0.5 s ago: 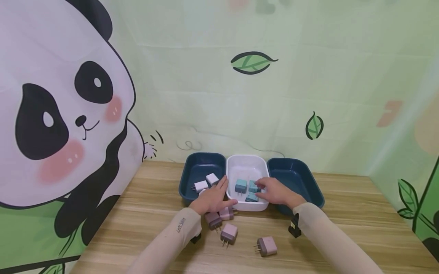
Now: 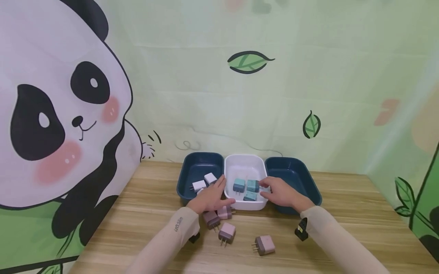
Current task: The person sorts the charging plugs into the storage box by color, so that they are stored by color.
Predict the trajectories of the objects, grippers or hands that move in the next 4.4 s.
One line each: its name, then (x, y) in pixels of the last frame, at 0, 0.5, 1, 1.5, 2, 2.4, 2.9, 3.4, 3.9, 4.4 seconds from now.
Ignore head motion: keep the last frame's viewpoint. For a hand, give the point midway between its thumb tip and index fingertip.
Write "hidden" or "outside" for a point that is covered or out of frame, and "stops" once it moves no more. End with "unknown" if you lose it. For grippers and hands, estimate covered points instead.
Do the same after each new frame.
pink charging plug: (211, 219) (211, 219) (211, 219) (212, 219) (212, 218) (212, 218) (214, 219) (223, 217) (233, 212) (246, 202)
left hand: (227, 185) (226, 186) (216, 203) (212, 212) (213, 211) (213, 213) (215, 214) (223, 212) (232, 205) (243, 198)
right hand: (254, 185) (270, 184) (291, 184) (300, 189) stops

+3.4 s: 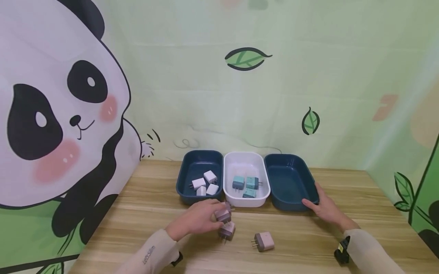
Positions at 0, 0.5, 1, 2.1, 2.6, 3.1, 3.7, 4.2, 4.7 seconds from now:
pink charging plug: (222, 215) (232, 210) (245, 199) (273, 180) (275, 180) stops
left hand: (223, 209) (231, 203) (243, 195) (268, 176) (270, 176) (272, 176) (273, 177) (268, 170) (261, 169)

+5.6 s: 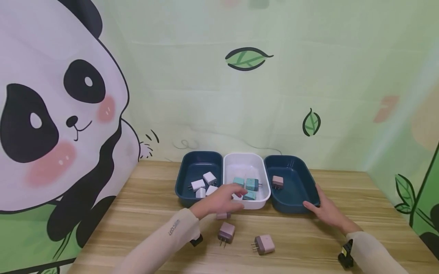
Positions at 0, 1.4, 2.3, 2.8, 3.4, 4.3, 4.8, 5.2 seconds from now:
pink charging plug: (226, 232) (228, 231) (229, 228) (232, 225) (240, 218) (255, 209) (263, 203) (271, 197)
left hand: (242, 195) (227, 225) (228, 223) (232, 219) (241, 213) (254, 204) (262, 198) (269, 194)

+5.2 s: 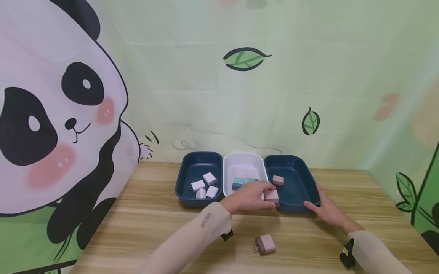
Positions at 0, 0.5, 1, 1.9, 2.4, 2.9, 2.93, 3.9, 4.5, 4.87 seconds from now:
pink charging plug: (271, 197) (278, 188) (281, 187) (283, 190) (284, 192) (280, 194) stops
left hand: (269, 194) (276, 185) (278, 183) (279, 189) (280, 189) (275, 190) (274, 190) (262, 225) (263, 233) (264, 235)

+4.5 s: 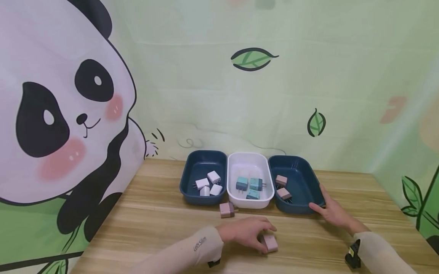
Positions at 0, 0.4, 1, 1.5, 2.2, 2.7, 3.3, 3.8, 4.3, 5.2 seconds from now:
pink charging plug: (270, 243) (269, 243) (270, 242) (269, 242) (268, 237) (268, 229) (269, 218) (272, 209) (275, 203) (283, 196)
left hand: (266, 232) (267, 234) (268, 236) (265, 234) (264, 229) (264, 222) (265, 212) (268, 204) (271, 199) (278, 191)

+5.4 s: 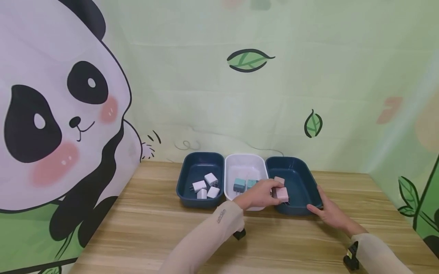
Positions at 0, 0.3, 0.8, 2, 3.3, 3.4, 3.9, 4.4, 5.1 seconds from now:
pink charging plug: (281, 195) (280, 193) (285, 192) (287, 191) (297, 187) stops
left hand: (276, 189) (275, 188) (280, 186) (281, 179) (245, 193) (241, 194) (225, 202) (223, 207) (226, 209)

